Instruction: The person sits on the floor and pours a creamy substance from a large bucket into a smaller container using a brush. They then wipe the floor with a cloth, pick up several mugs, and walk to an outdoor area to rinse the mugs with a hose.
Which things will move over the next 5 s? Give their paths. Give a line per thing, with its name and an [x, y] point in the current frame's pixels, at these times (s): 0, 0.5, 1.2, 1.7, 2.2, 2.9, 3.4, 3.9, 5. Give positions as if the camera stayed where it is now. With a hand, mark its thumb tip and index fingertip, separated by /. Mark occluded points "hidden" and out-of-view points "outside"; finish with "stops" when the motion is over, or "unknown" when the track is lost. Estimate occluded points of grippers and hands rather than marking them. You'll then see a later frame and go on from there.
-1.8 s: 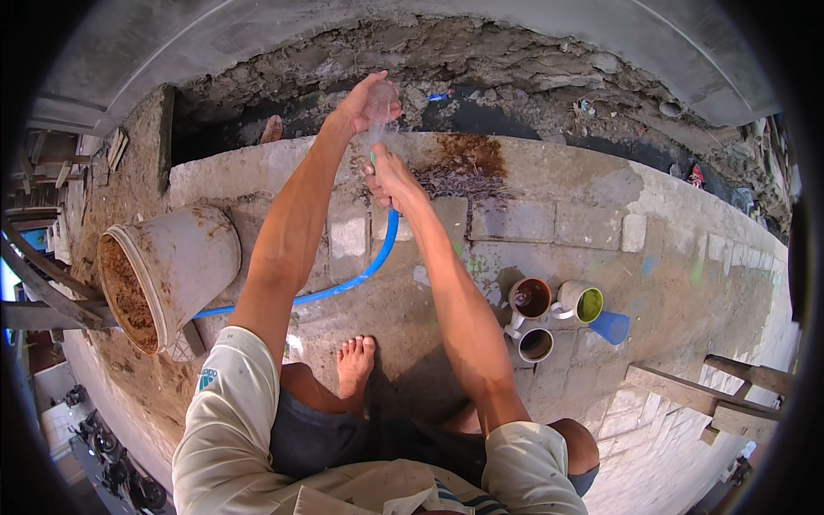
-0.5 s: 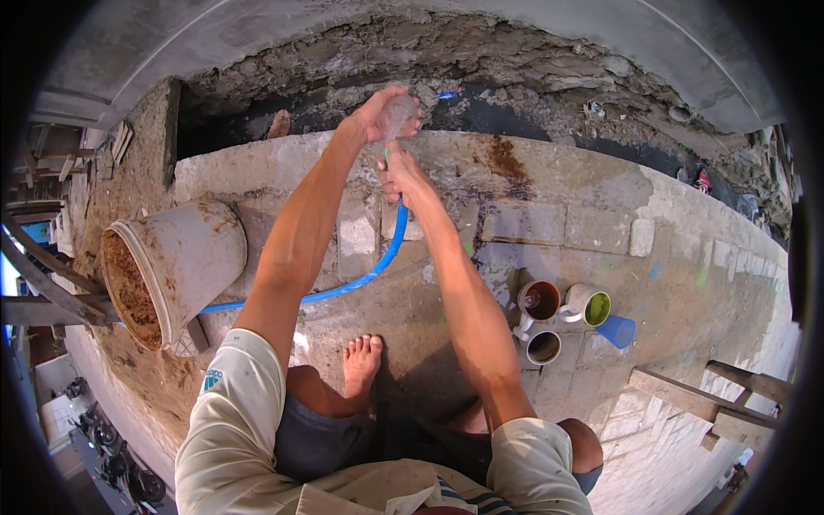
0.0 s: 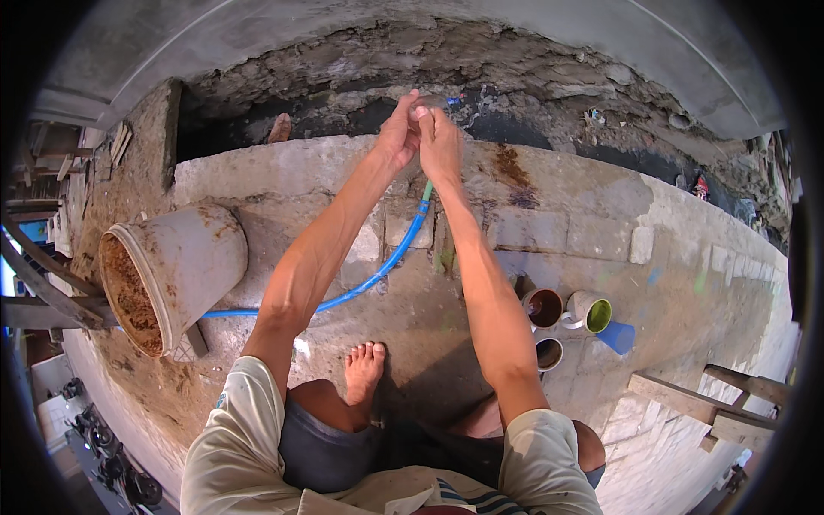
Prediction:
clear drinking glass: [418, 121] [465, 125] [436, 116] [434, 131] [409, 116] [374, 129] [384, 130] [370, 126] [417, 109]
blue hose with green tip: [389, 264] [389, 264] [389, 264] [389, 264] [389, 264] [374, 277] [373, 279] [368, 274] [384, 305]
left hand: [417, 92]/[427, 99] [464, 113]/[461, 101] [422, 94]/[436, 97] [422, 104]/[433, 106] [383, 98]/[404, 100] [359, 102]/[378, 110] [371, 104]/[382, 110] [355, 101]/[363, 105] [397, 75]/[408, 118]
right hand: [422, 109]/[419, 117] [479, 94]/[459, 106] [455, 102]/[437, 117] [440, 111]/[433, 132] [414, 133]/[431, 127] [383, 194]/[384, 159] [374, 191]/[374, 162] [380, 177]/[387, 148] [427, 108]/[395, 114]

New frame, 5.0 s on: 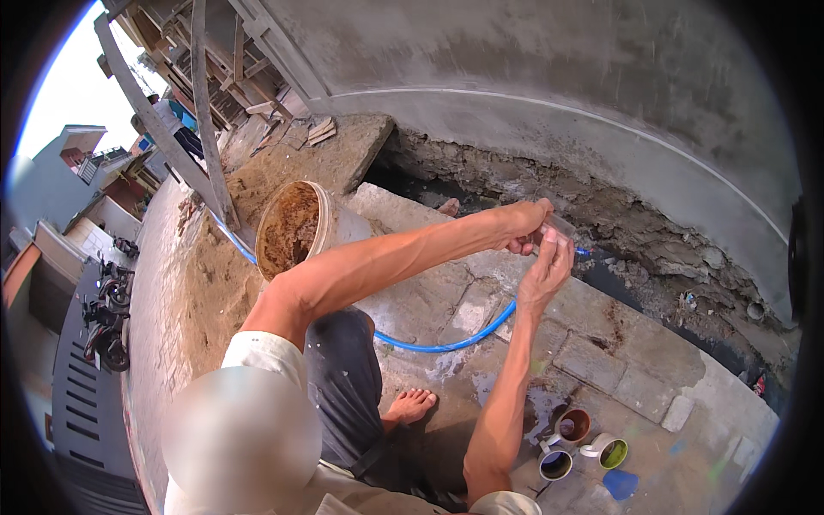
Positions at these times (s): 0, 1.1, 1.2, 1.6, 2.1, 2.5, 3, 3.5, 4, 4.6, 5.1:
clear drinking glass: [555, 232] [575, 237] [568, 231] [575, 243] [564, 222] [560, 237] [564, 232] [560, 246] [555, 243] [548, 241] [565, 235]
left hand: [552, 206]/[548, 237] [576, 225]/[583, 218] [563, 207]/[571, 218] [584, 229]/[585, 221] [566, 199]/[567, 217] [575, 215]/[563, 240] [572, 207]/[568, 220] [569, 228]/[568, 239] [570, 231]/[574, 238] [562, 226]/[562, 240] [574, 221]/[573, 236]
right hand: [560, 230]/[542, 229] [605, 236]/[567, 243] [592, 235]/[560, 243] [604, 242]/[564, 250] [581, 242]/[560, 241] [558, 244]/[548, 246] [588, 221]/[567, 227] [571, 238]/[565, 239] [570, 228]/[569, 237] [560, 226]/[555, 241] [578, 223]/[571, 230]

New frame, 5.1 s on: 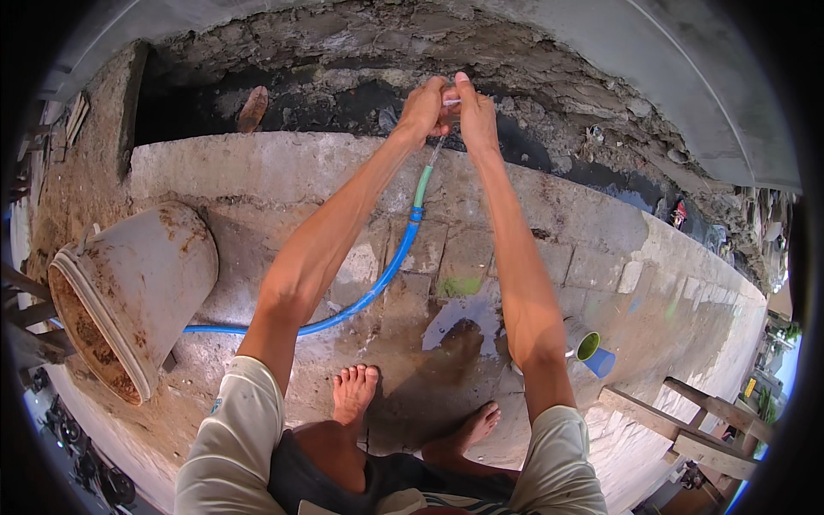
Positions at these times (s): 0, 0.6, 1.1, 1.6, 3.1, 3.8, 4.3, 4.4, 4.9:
clear drinking glass: [449, 100] [425, 111] [454, 115] [465, 116] [599, 225] [587, 222] stops
white mug with brown interior: [548, 344] [548, 344] [548, 344] [548, 344] [541, 342] [467, 115] [452, 123] [457, 122] [461, 99]
left hand: [462, 79]/[462, 98] [425, 84]/[436, 99] [455, 95]/[450, 109] [469, 96]/[453, 95] [531, 355]/[561, 330] [452, 116]/[442, 90] [454, 87]/[460, 105] [458, 85]/[466, 104] [447, 72]/[460, 86]
right hand: [473, 82]/[458, 91] [433, 89]/[429, 102] [468, 98]/[451, 106] [481, 99]/[457, 105] [595, 232]/[615, 221] [461, 133]/[481, 92] [456, 125]/[465, 98] [461, 116]/[467, 96] [451, 100]/[459, 103]

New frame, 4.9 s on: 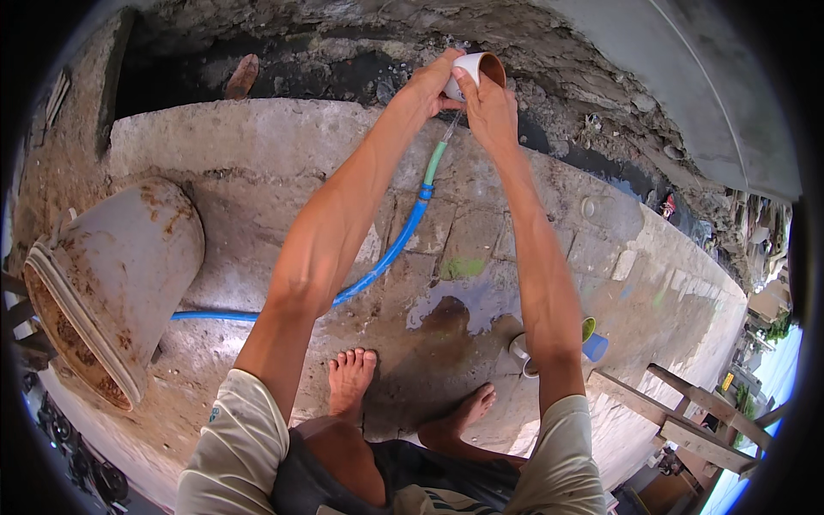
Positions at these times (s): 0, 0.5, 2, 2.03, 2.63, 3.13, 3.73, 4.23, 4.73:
white mug with brown interior: [475, 76] [471, 81] [472, 94] [466, 89] [463, 90] [455, 90] [457, 89] [493, 80] [457, 103]
left hand: [462, 47]/[471, 63] [461, 53]/[464, 75] [462, 59]/[456, 76] [462, 59]/[457, 80] [449, 55]/[454, 70] [458, 61]/[451, 78] [460, 59]/[462, 76] [453, 54]/[463, 62] [443, 62]/[458, 74]
right hand: [465, 76]/[471, 79] [488, 53]/[465, 72] [478, 65]/[458, 83] [469, 68]/[454, 87] [497, 63]/[468, 72] [459, 69]/[446, 87] [460, 66]/[458, 76] [458, 98]/[501, 68] [467, 127]/[466, 78]

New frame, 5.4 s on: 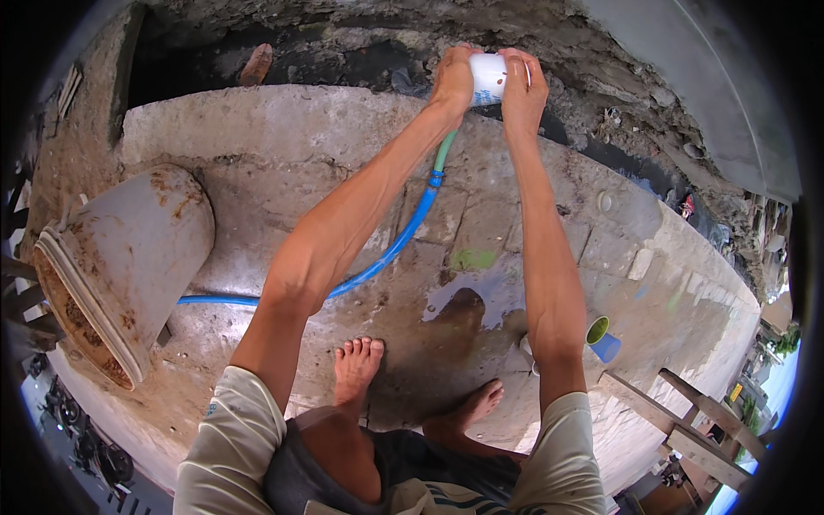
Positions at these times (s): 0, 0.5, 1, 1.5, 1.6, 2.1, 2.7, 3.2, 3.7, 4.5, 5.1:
white mug with brown interior: [487, 79] [489, 49] [596, 167] [586, 186] stops
white mug with green interior: [595, 328] [595, 328] [595, 328] [585, 318] [584, 316] [563, 117] [473, 68] [476, 57] [473, 29] [468, 61] [491, 73]
left hand: [473, 46]/[478, 50] [457, 21]/[480, 35] [595, 199]/[590, 138] [579, 210]/[596, 164] [582, 215]/[596, 163] [481, 64]/[477, 64] [452, 21]/[485, 45] [466, 31]/[483, 36] [446, 7]/[438, 5] [448, 39]/[449, 56] [481, 53]/[462, 66]
right hand: [505, 54]/[508, 49] [470, 46]/[513, 34] [593, 200]/[560, 192] [569, 329]/[601, 310] [571, 331]/[600, 311] [516, 116]/[551, 95] [497, 70]/[485, 74] [480, 82]/[491, 68] [438, 69]/[455, 54] [448, 53]/[441, 66] [496, 49]/[482, 65]

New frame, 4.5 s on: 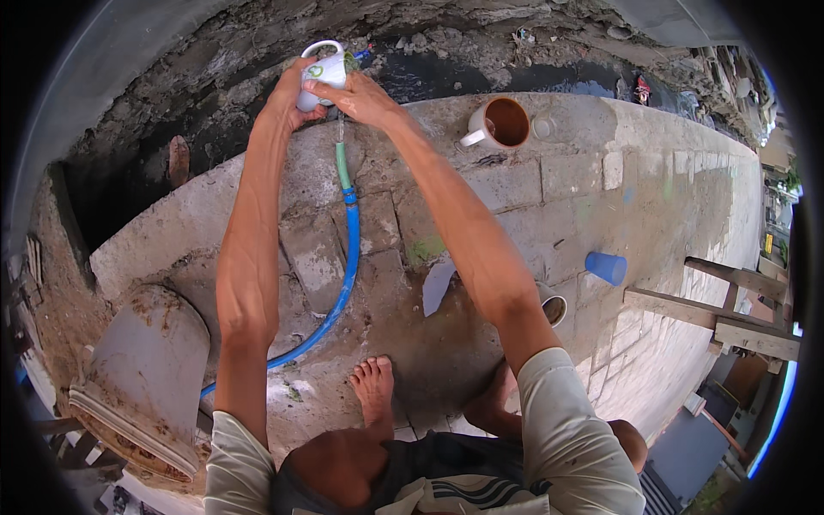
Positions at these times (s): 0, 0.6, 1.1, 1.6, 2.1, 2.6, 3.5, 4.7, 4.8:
white mug with green interior: [327, 76] [352, 76] [351, 69] [341, 68] [329, 80] [343, 85] [400, 68] [599, 169] [606, 177]
left hand: [313, 60]/[324, 72] [344, 57]/[340, 75] [339, 47]/[342, 60] [333, 41]/[339, 58] [303, 52]/[329, 64] [333, 49]/[332, 57] [387, 27]/[356, 13] [541, 328]/[548, 283] [546, 326]/[551, 276]
right hand: [312, 77]/[319, 88] [359, 44]/[357, 65] [372, 35]/[353, 63] [369, 28]/[351, 60] [334, 112]/[326, 91] [355, 53]/[338, 78] [432, 72]/[441, 36] [583, 178]/[617, 131] [589, 182]/[627, 129]

